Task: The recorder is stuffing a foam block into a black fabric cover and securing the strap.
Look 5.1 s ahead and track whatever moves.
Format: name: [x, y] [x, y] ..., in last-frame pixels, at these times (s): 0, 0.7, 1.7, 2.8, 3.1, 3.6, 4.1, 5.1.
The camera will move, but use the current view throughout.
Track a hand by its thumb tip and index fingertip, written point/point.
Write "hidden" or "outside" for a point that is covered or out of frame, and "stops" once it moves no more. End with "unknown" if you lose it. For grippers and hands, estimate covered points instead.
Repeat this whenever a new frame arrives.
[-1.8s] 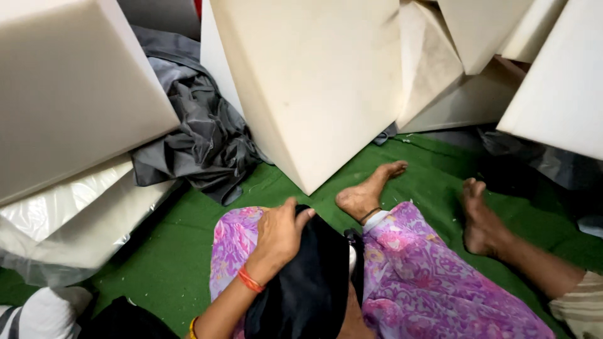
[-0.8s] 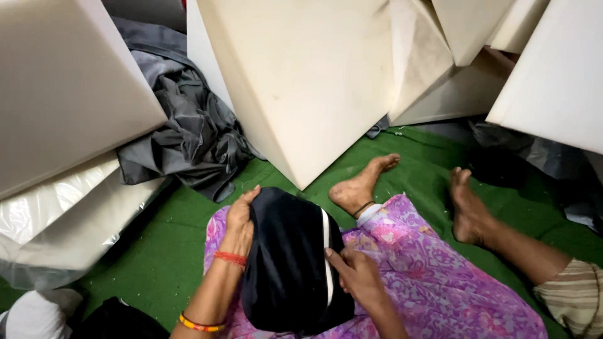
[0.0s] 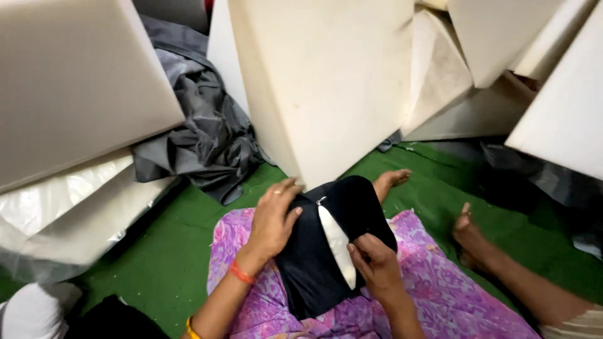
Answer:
black fabric-covered foam cushion with strap: [325, 247] [309, 256] [308, 250] [329, 284] [323, 276] [338, 279] [325, 241] [317, 225]
left hand: [301, 209]/[301, 188] [311, 217]/[306, 223] [300, 251]/[292, 254] [320, 238]/[309, 232] [325, 220]/[310, 222] [322, 244]/[302, 244] [328, 219]/[308, 211] [291, 192]/[267, 201]
right hand: [350, 246]/[360, 253] [314, 236]/[331, 224] [351, 254]/[346, 254] [311, 250]/[317, 230] [314, 232]/[328, 225] [341, 293]/[330, 259] [484, 227]/[500, 204] unknown

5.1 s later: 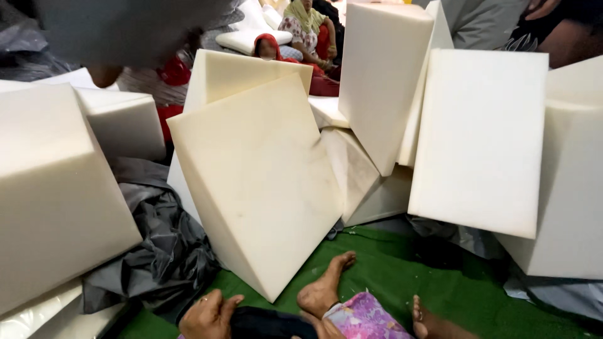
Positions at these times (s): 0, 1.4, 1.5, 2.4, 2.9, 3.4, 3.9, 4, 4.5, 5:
black fabric-covered foam cushion with strap: [269, 327] outside outside outside outside outside outside outside outside outside
left hand: [241, 297]/[218, 312] [313, 313]/[279, 311] [308, 325]/[278, 314] [235, 299]/[219, 306] [227, 306]/[210, 311] outside outside outside/[264, 328] outside/[263, 326] outside

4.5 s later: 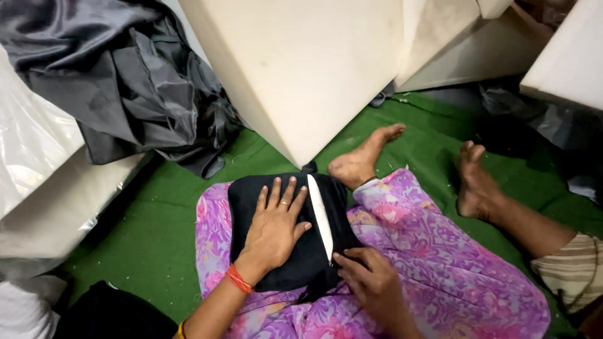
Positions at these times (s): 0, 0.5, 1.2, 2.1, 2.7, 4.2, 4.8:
black fabric-covered foam cushion with strap: [292, 233] [294, 230] [293, 230] [295, 229] [300, 234] [316, 232] [311, 235]
left hand: [310, 225]/[304, 187] [344, 301]/[323, 290] [341, 277]/[332, 283] [335, 288]/[325, 295] [320, 329]/[314, 326] [294, 206]/[298, 180] [266, 221]/[256, 199]
right hand: [339, 277]/[339, 256] [349, 271]/[345, 261] [351, 268]/[344, 260] [343, 267]/[344, 263] [331, 194]/[335, 190] [377, 199]/[382, 175] [368, 217]/[361, 219]

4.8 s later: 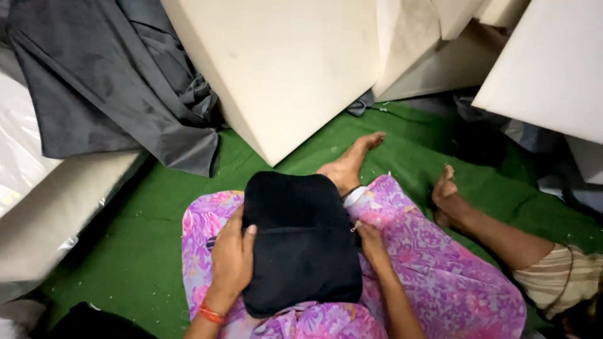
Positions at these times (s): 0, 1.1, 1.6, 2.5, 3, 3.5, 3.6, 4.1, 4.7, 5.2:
black fabric-covered foam cushion with strap: [301, 243] [333, 197] [312, 201] [288, 236] [288, 235] [292, 236] [292, 235] [295, 233] [293, 240] [288, 245]
left hand: [256, 230]/[246, 207] [288, 201]/[275, 189] [241, 189]/[236, 201] [314, 256]/[300, 213] [191, 235]/[162, 219] [230, 192]/[222, 203] [227, 192]/[221, 205] [285, 167]/[268, 175] [295, 171]/[302, 164] [308, 183]/[304, 178]
right hand: [356, 223]/[350, 225] [351, 246]/[353, 250] [318, 257]/[314, 279] [311, 241]/[310, 209] [370, 235]/[369, 221] [325, 272]/[344, 266] [327, 270]/[340, 270] [355, 273]/[343, 261] [345, 262]/[346, 241] [333, 254]/[316, 235]

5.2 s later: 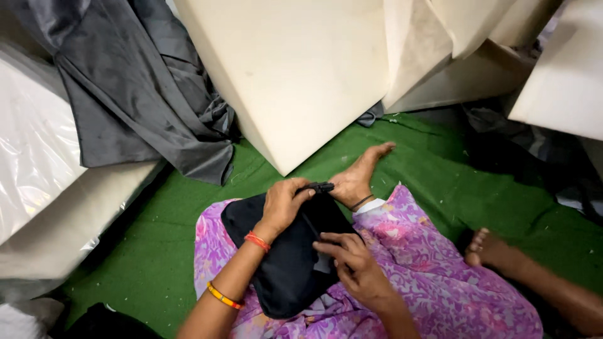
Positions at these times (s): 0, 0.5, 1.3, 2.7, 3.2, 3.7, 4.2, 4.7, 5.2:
black fabric-covered foam cushion with strap: [292, 254] [295, 252] [293, 257] [297, 257] [296, 257] [293, 259] [292, 259] [305, 260] [299, 246]
left hand: [312, 192]/[309, 187] [302, 188]/[306, 182] [313, 214]/[329, 204] [311, 222]/[327, 214] [311, 221]/[327, 214] [308, 227]/[320, 191] [295, 220]/[287, 186] [251, 218]/[244, 215] [228, 222]/[226, 215]
right hand: [336, 263]/[319, 244] [341, 222]/[334, 215] [336, 229]/[329, 231] [334, 230]/[326, 231] [332, 231]/[326, 230] [330, 228]/[337, 219] [332, 270]/[337, 242] [341, 307]/[347, 287] [369, 297]/[372, 279]

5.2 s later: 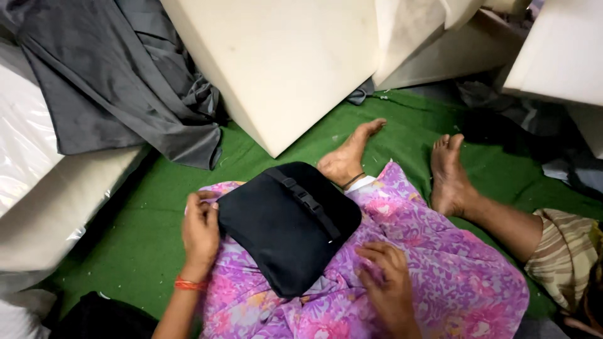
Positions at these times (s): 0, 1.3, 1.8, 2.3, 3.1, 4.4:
black fabric-covered foam cushion with strap: [289, 226] [276, 220] [312, 215] [311, 210] [295, 198] [319, 197]
left hand: [215, 204]/[212, 197] [319, 277]/[315, 266] [288, 165]/[268, 171] [307, 164]/[286, 162] [351, 184]/[338, 175] [366, 233]/[353, 232]
right hand: [358, 271]/[360, 253] [320, 257]/[318, 237] [356, 196]/[357, 182] [327, 211]/[346, 168] [328, 190]/[354, 155] [378, 191]/[372, 169]

